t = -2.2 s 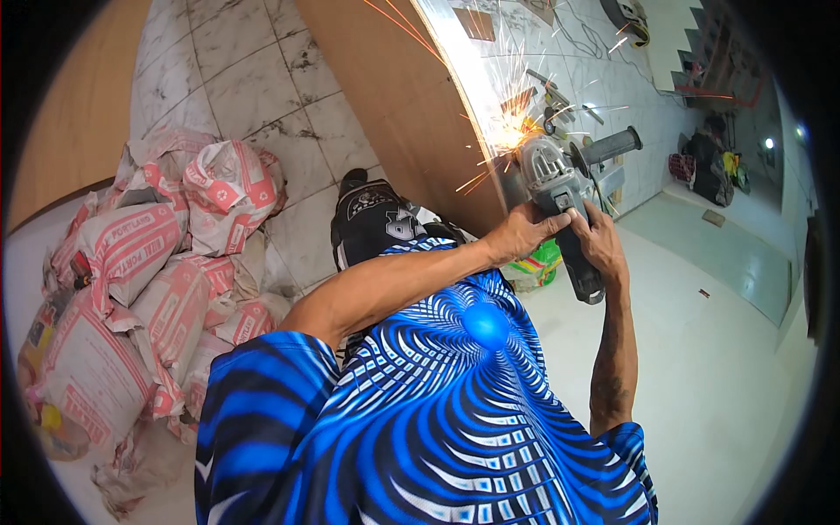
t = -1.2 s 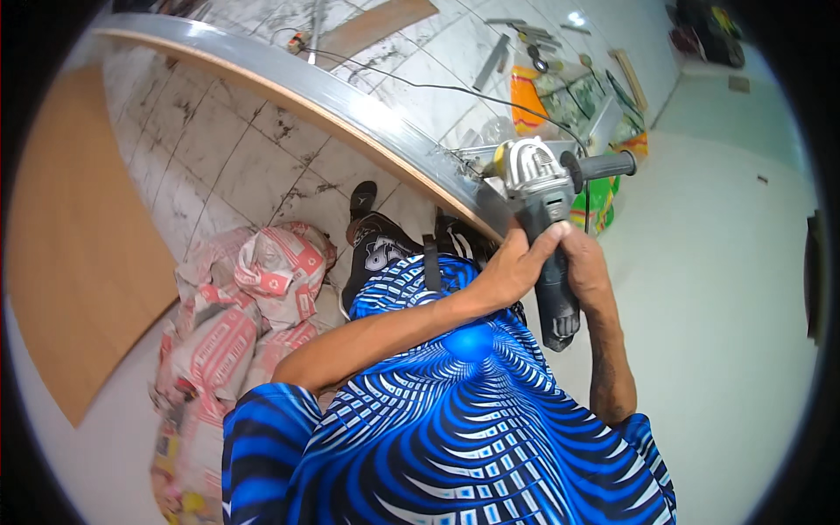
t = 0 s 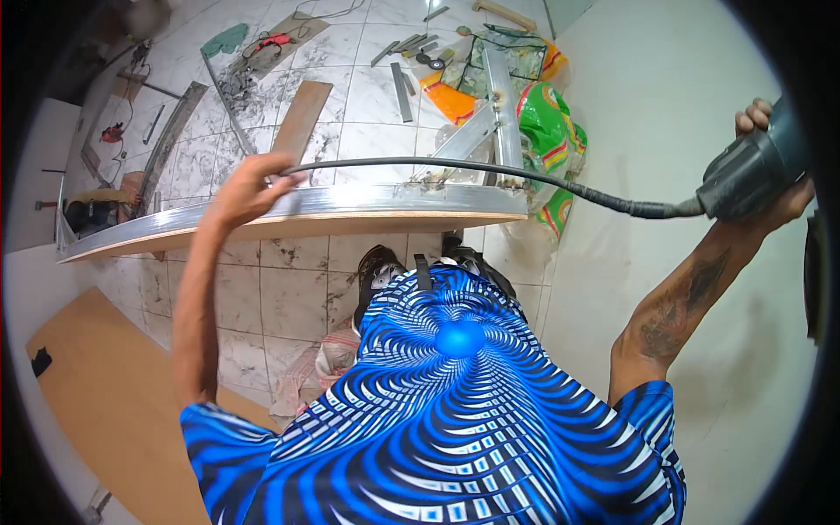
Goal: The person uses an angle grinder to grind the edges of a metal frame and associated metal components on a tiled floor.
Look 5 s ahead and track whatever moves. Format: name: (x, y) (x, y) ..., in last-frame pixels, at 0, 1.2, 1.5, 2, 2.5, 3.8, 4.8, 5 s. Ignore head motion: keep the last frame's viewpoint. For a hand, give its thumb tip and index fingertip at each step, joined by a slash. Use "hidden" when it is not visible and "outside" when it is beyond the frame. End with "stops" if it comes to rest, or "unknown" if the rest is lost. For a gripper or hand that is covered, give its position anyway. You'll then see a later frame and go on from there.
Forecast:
angle grinder: (759, 164) (696, 195) (722, 229) (728, 255) (733, 247) (396, 224) (387, 196) (387, 197)
black power cord: (486, 167) (403, 202) (458, 153) (513, 197) (502, 234) hidden hidden hidden
left hand: (297, 182)/(285, 178) (137, 129)/(132, 136) outside outside (591, 137)/(580, 139) (388, 241)/(415, 226) (369, 191)/(389, 189) (367, 192)/(388, 188)

